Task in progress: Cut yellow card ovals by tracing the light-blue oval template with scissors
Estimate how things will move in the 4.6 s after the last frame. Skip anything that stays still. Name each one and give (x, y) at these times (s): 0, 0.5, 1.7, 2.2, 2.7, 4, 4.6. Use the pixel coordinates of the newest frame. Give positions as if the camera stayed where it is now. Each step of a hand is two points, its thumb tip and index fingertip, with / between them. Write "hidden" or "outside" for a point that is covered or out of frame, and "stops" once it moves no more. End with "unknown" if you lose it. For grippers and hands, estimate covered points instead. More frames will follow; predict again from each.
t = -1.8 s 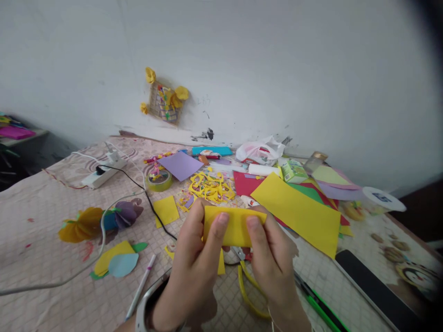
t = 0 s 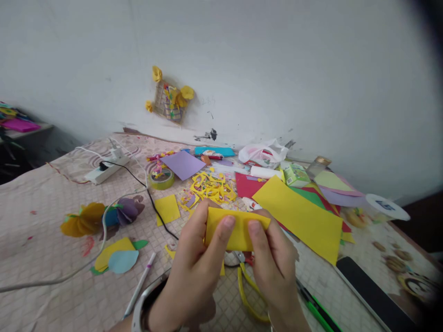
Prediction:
folded yellow card: (238, 231) (238, 230) (234, 231) (234, 233) (229, 228) (228, 228) (225, 226)
left hand: (231, 217)/(223, 224) (231, 217)/(224, 222) (228, 215)/(224, 231) (230, 217)/(221, 235) (228, 215)/(219, 228) stops
right hand: (247, 223)/(239, 225) (248, 224)/(241, 227) (247, 220)/(246, 226) (243, 224)/(243, 215) (241, 225)/(242, 220) (245, 219)/(245, 229) (243, 222)/(247, 235)

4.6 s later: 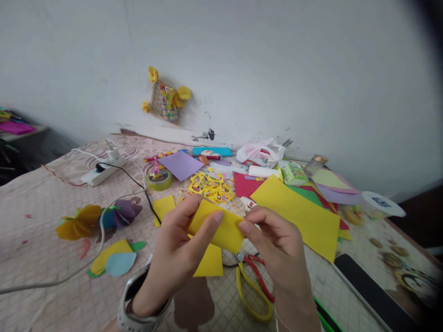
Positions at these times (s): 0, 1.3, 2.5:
folded yellow card: (221, 226) (238, 210) (230, 220)
left hand: (221, 212)/(212, 228) (226, 207)/(224, 215) (215, 200)/(213, 205)
right hand: (239, 221)/(244, 234) (251, 209)/(254, 219) (234, 219)/(238, 220)

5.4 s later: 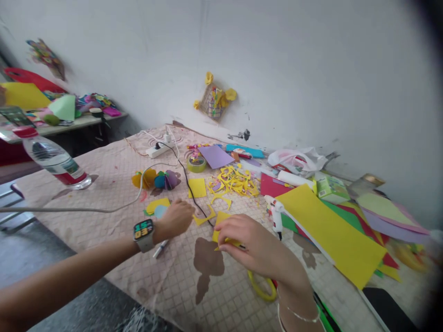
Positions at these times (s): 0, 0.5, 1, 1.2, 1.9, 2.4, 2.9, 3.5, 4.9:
folded yellow card: (231, 240) (235, 236) (245, 222) (250, 214) (281, 200) (277, 194) (278, 195) (287, 194) (282, 193)
light-blue oval template: (161, 211) (161, 211) (191, 204) (209, 200) (280, 197) (273, 195) (273, 198) (282, 196) (278, 196)
left hand: (197, 220)/(199, 212) (160, 208)/(160, 211) unknown
right hand: (220, 247)/(220, 252) (225, 238)/(223, 243) (234, 220)/(231, 224) (251, 197)/(249, 199) (299, 183)/(289, 180) (275, 188)/(272, 187) (275, 189)/(274, 185) (283, 185)/(284, 188) (281, 187)/(286, 202)

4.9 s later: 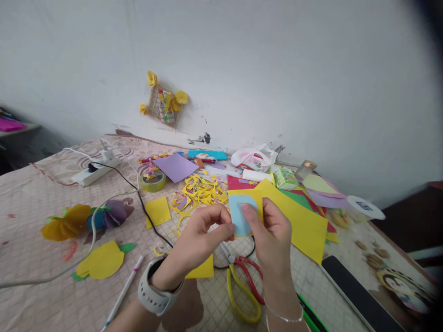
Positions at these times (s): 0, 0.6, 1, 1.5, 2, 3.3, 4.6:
folded yellow card: (246, 211) (239, 214) (235, 214) (235, 214) (234, 214) (237, 233) (194, 196)
light-blue oval template: (242, 215) (236, 219) (233, 220) (232, 220) (232, 219) (233, 244) (195, 204)
scissors with red and yellow handles: (234, 262) (234, 262) (234, 262) (234, 262) (234, 262) (234, 262) (274, 217)
left hand: (237, 226)/(230, 235) (228, 212)/(223, 222) (225, 209)/(218, 220) (224, 208)/(218, 222) (233, 220)/(228, 226) (244, 253)/(237, 255) (212, 203)/(210, 198)
right hand: (244, 205)/(252, 221) (235, 208)/(239, 217) (232, 209)/(234, 216) (233, 209)/(234, 217) (233, 209)/(238, 219) (235, 231)/(242, 239) (221, 210)/(232, 210)

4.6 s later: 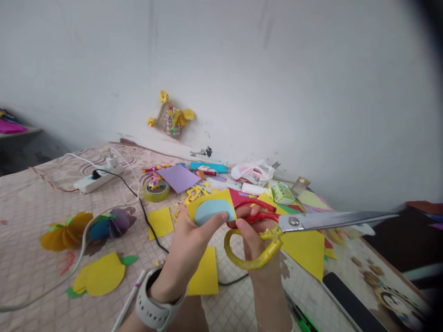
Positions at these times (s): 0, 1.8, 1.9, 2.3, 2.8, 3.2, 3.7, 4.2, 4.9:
folded yellow card: (212, 205) (192, 195) (192, 196) (192, 196) (193, 196) (193, 197) (193, 197) (193, 197) (190, 195)
light-blue oval template: (213, 212) (194, 200) (194, 200) (194, 201) (195, 202) (195, 202) (196, 202) (195, 202) (191, 200)
scissors with red and yellow handles: (282, 228) hidden hidden (214, 229) stops
left hand: (229, 212)/(226, 208) (207, 199)/(202, 204) (206, 198)/(203, 202) (207, 198)/(204, 201) (208, 199)/(207, 200) (209, 198)/(208, 203) (208, 198)/(208, 206) (207, 200)/(206, 210) (204, 197)/(201, 204)

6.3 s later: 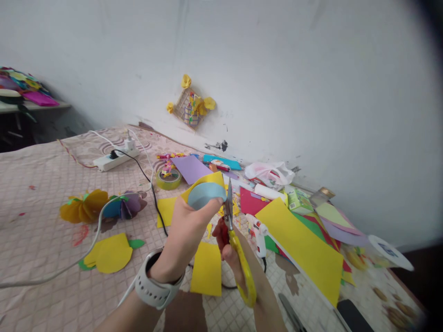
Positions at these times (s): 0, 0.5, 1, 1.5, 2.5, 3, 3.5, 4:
folded yellow card: (206, 189) (205, 189) (204, 189) (204, 189) (204, 189) (213, 192) (246, 220) (247, 214)
light-blue oval template: (207, 195) (206, 195) (205, 195) (205, 195) (205, 194) (214, 198) (244, 224) (245, 220)
scissors with red and yellow handles: (229, 228) (229, 228) (230, 228) (230, 228) (233, 227) (276, 221) (289, 220) (290, 220)
left hand: (221, 196)/(219, 199) (222, 196)/(219, 196) (221, 196)/(218, 197) (222, 196)/(219, 197) (222, 196)/(217, 195) (232, 204)/(227, 202) (259, 236)/(259, 233) (258, 231)/(256, 236)

